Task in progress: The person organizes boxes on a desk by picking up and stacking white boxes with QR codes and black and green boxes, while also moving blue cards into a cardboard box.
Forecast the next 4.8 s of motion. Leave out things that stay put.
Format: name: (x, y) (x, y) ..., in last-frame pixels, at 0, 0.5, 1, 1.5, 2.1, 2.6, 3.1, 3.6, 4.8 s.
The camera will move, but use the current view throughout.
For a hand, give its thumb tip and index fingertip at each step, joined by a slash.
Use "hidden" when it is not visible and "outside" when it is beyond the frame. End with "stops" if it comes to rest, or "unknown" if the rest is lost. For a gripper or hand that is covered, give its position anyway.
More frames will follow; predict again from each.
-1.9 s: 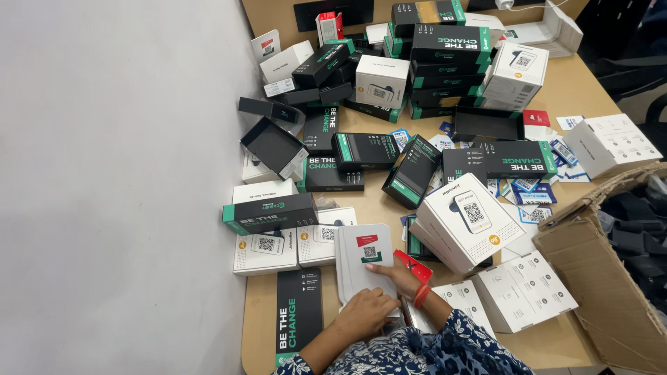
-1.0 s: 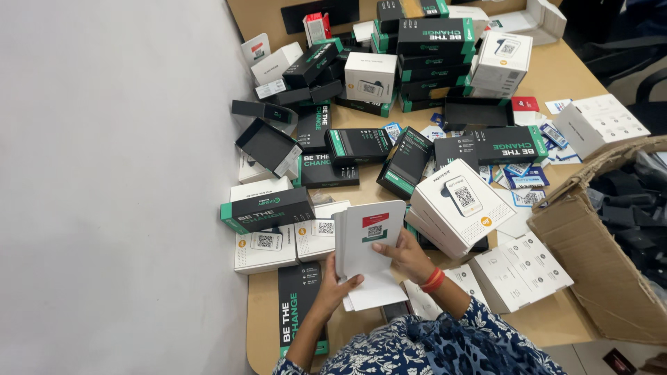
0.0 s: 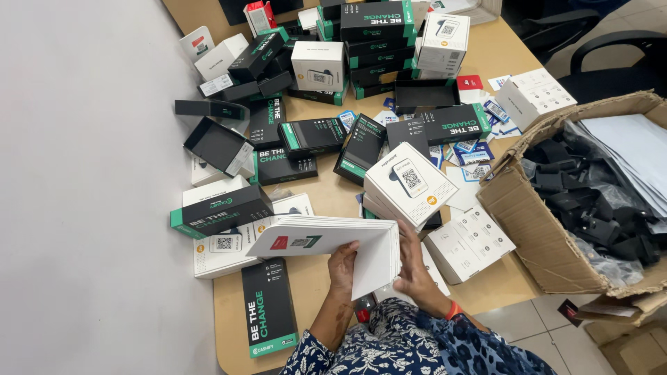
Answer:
stack of white QR code stands: (339, 245) (352, 248) (378, 241) (440, 197) (487, 86) (485, 109) (487, 93) stops
black and green 'Be The Change' box: (269, 306) (269, 306) (269, 306) (269, 306) (269, 306) (269, 306) (269, 306) (259, 292) (253, 245)
black and green 'Be The Change' box: (222, 213) (222, 213) (222, 213) (222, 213) (222, 213) (222, 213) (222, 213) (222, 213) (344, 85)
white box with QR code: (410, 182) (410, 182) (410, 182) (410, 182) (410, 182) (410, 182) (400, 176) (396, 176) (391, 159)
left hand: (354, 244)/(359, 238) (363, 252)/(360, 241) (345, 239)/(338, 227) (405, 251)/(374, 201) (389, 292)/(374, 255) (392, 285)/(367, 255) (372, 284)/(342, 258) (294, 312)/(241, 309) (232, 268)/(242, 248)
right hand: (396, 284)/(400, 222) (404, 283)/(421, 216) (446, 264)/(444, 214) (498, 196)/(487, 167) (507, 73)/(530, 110) (500, 94)/(503, 99) (403, 213)/(418, 170) (389, 218)/(394, 182) (319, 125)/(322, 127)

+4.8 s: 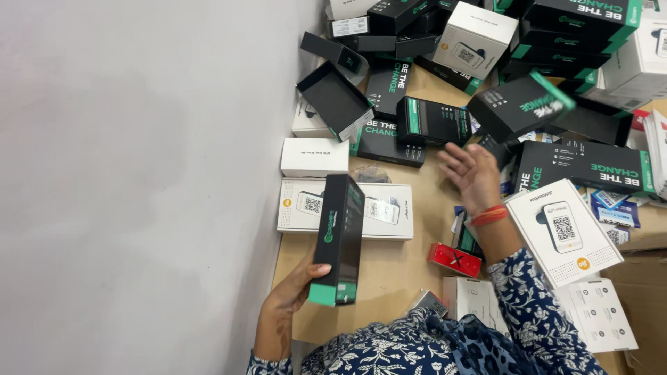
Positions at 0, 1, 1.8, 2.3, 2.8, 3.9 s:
black and green 'Be The Change' box: (339, 240) (456, 146) stops
black and green 'Be The Change' box: (519, 106) (524, 121) stops
clear plastic wrapper: (371, 175) (354, 189) outside outside stops
left hand: (325, 269)/(328, 241) (346, 181)/(306, 156) (343, 178)/(309, 151) (340, 180)/(309, 148) (344, 178)/(318, 151) (341, 176)/(316, 151)
right hand: (474, 146)/(471, 146) (354, 203)/(357, 181) outside (666, 191)/outside (389, 94)/(391, 82) (375, 78)/(377, 75)

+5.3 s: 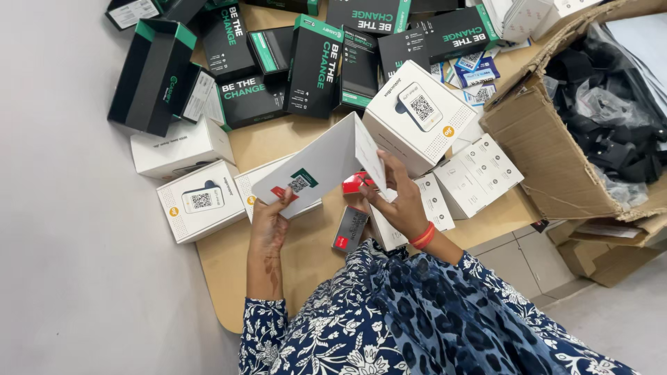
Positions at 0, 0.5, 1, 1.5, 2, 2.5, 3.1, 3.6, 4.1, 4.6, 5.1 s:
white QR code stand: (318, 170) (405, 141) outside outside outside stops
white QR code stand: outside outside outside outside outside outside outside outside outside outside (358, 13)
open black and green box tray: (152, 76) (152, 76) (152, 76) (152, 76) (152, 76) (152, 76) (183, 69) (179, 63) stops
left hand: (289, 190)/(286, 179) (363, 139)/(356, 127) (454, 12)/(453, 0) (461, 62)/(451, 59) (461, 64)/(452, 65) (414, 80)/(416, 62) (211, 32)/(185, 1) outside outside outside outside
right hand: (363, 189)/(381, 152) (444, 164)/(492, 115) (555, 69)/outside outside outside outside (275, 67)/(263, 32) (261, 43)/(274, 29) (261, 46)/(274, 33) (274, 44)/outside (367, 99)/(390, 38)

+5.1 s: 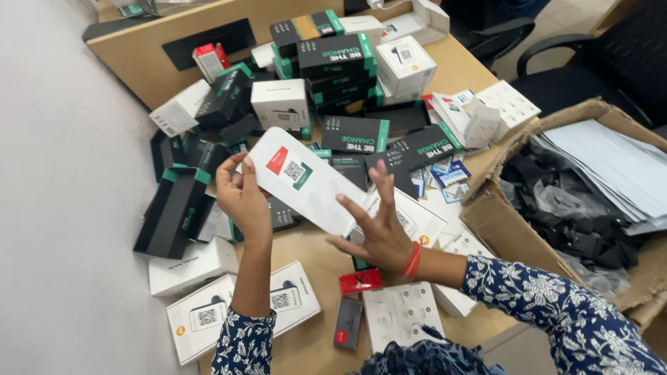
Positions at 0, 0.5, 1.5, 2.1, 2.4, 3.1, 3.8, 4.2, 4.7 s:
white QR code stand: (307, 182) (440, 91) (464, 91) (439, 126) stops
white box with QR code: (287, 298) (287, 298) (287, 298) (287, 298) (259, 295) (233, 323) (233, 323) (274, 289) (271, 303)
white box with QR code: (409, 221) (409, 221) (409, 221) (371, 231) (381, 207) (264, 290) (255, 281) (225, 305) (186, 315)
left hand: (246, 159)/(245, 156) (406, 172)/(395, 161) (407, 173)/(403, 171) (302, 304)/(269, 284) (289, 325)/(251, 297) (239, 338)/(233, 331) (303, 310)/(238, 323) (212, 303)/(145, 318) (208, 346)/(174, 328)
right hand: (328, 238)/(338, 196) (449, 119)/(470, 105) (431, 119)/(446, 95) (374, 258)/(379, 210) (383, 251)/(389, 196) (299, 321)/(265, 259) (274, 285)/(284, 247) (275, 339)/(278, 304) (264, 342)/(243, 310)

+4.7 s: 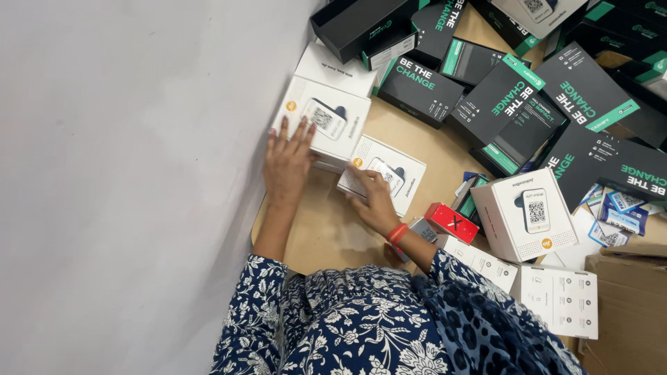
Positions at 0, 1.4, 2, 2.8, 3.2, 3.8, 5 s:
white box with QR code: (312, 126) (312, 126) (312, 126) (310, 161) hidden hidden hidden
white box with QR code: (382, 175) (338, 213) (292, 191) (292, 201) (298, 206) (298, 206) hidden
white box with QR code: (321, 121) (320, 108) (320, 108) (311, 139) (319, 136) stops
white box with QR code: (336, 71) (336, 71) (336, 71) (336, 71) (348, 75) (399, 118) (281, 195)
left hand: (317, 158)/(312, 122) (356, 247)/(352, 214) (299, 207)/(294, 188) (327, 237)/(307, 202) (340, 198)/(314, 172) (330, 190)/(316, 168) (320, 236)/(313, 190)
right hand: (351, 195)/(359, 159) (350, 250)/(345, 198) (375, 143)/(380, 130) (358, 105)/(336, 120) (360, 103)/(389, 72) (394, 143)/(436, 130) (393, 200)/(384, 191)

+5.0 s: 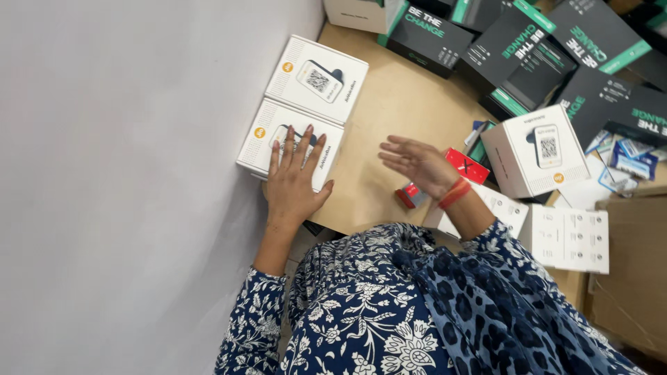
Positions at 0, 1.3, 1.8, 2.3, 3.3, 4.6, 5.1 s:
white box with QR code: (485, 214) (503, 158) (419, 103) (408, 79) (342, 47) (344, 25) (344, 25)
white box with QR code: (360, 14) (360, 14) (360, 14) (360, 14) (360, 14) outside (366, 13)
left hand: (331, 182)/(323, 134) (430, 134)/(454, 156) (402, 143)/(409, 145) (426, 122)/(427, 81) (379, 89)/(373, 62) (426, 43)/outside (406, 16)/outside
right hand: (401, 146)/(391, 141) (524, 197)/(593, 158) (425, 122)/(454, 91) (435, 81)/(458, 70) (378, 52)/(384, 35) outside (407, 9)/outside

